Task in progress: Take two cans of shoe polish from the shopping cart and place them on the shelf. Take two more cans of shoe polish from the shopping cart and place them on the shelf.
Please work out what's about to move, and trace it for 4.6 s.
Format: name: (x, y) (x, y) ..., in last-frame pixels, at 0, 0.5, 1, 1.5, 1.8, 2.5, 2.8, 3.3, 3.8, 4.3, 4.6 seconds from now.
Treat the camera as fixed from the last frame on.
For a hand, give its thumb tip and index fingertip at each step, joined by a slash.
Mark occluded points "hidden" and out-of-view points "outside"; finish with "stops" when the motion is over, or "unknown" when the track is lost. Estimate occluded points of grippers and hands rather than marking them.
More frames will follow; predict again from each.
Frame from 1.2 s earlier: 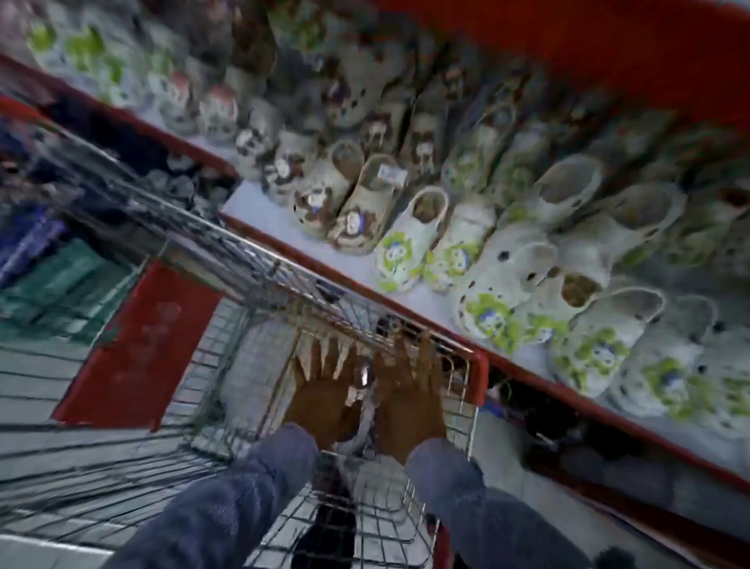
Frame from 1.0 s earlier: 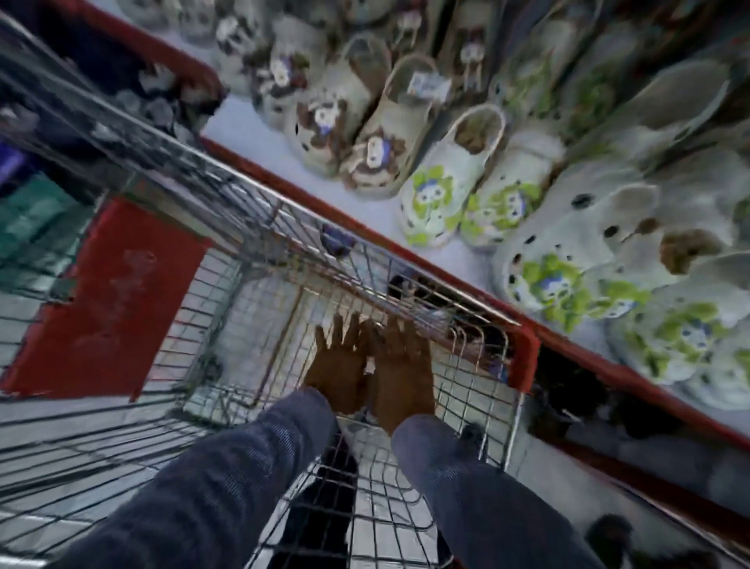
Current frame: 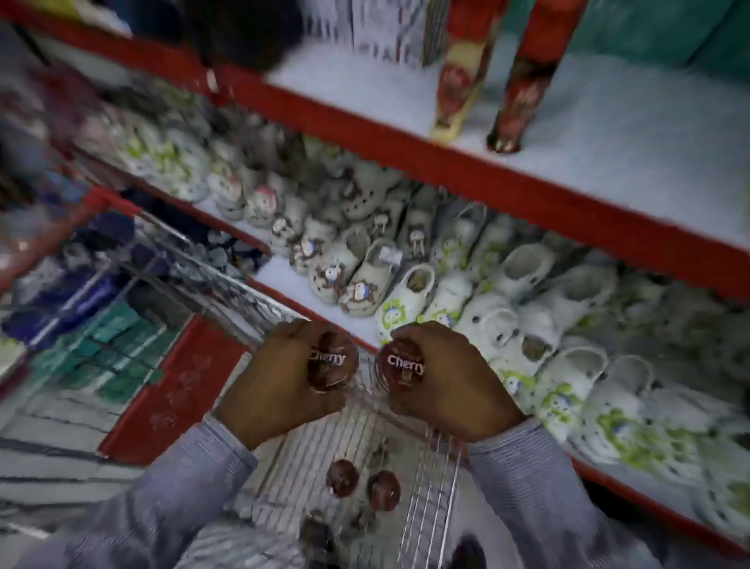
round red Cherry shoe polish tin: (332, 361) (534, 141) (587, 136) (577, 132) stops
round red Cherry shoe polish tin: (401, 365) (690, 123) (665, 139) (661, 148) stops
round red Cherry shoe polish tin: (342, 478) (342, 478) (342, 478) (342, 478) (342, 478) (347, 447) (349, 433) (352, 407) (615, 181) (621, 155) (610, 170)
round red Cherry shoe polish tin: (383, 490) (383, 490) (383, 490) (383, 490) (383, 490) (393, 449) (398, 430) (405, 396) (696, 198) (680, 178) (670, 191)
left hand: (335, 409)/(330, 338) (595, 184)/(611, 53) (611, 153)/(598, 89) (605, 149)/(676, 85) (456, 347)/(467, 280) (349, 487)/(350, 449) (343, 483)/(349, 460) (361, 441)/(358, 379) (622, 256)/(593, 117) (627, 173)/(618, 85) (614, 167)/(612, 109)
right hand: (388, 405)/(386, 341) (659, 167)/(715, 52) (658, 150)/(693, 115) (713, 154)/outside (535, 337)/(555, 268) (374, 495)/(376, 455) (381, 488)/(382, 455) (384, 429)/(400, 370) (609, 252)/(673, 163) (672, 177)/(676, 154) (664, 183)/(678, 147)

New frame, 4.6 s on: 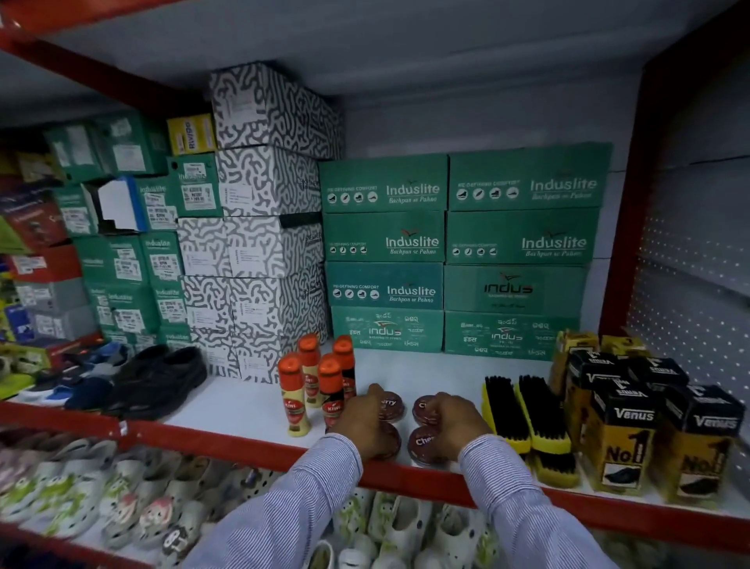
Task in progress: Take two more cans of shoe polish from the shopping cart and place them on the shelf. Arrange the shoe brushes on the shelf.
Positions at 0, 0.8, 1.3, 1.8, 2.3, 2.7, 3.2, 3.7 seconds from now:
left hand: (392, 436)/(383, 402) (403, 398)/(388, 401) (395, 418)/(387, 410) (402, 438)/(393, 428) (401, 444)/(399, 432) (398, 444)/(396, 434) (398, 444)/(393, 434) (491, 436)/(500, 392)
right hand: (418, 442)/(423, 416) (423, 397)/(426, 403) (431, 425)/(428, 409) (417, 448)/(415, 437) (422, 450)/(416, 433) (417, 445)/(416, 433) (415, 444)/(420, 429) (538, 425)/(528, 384)

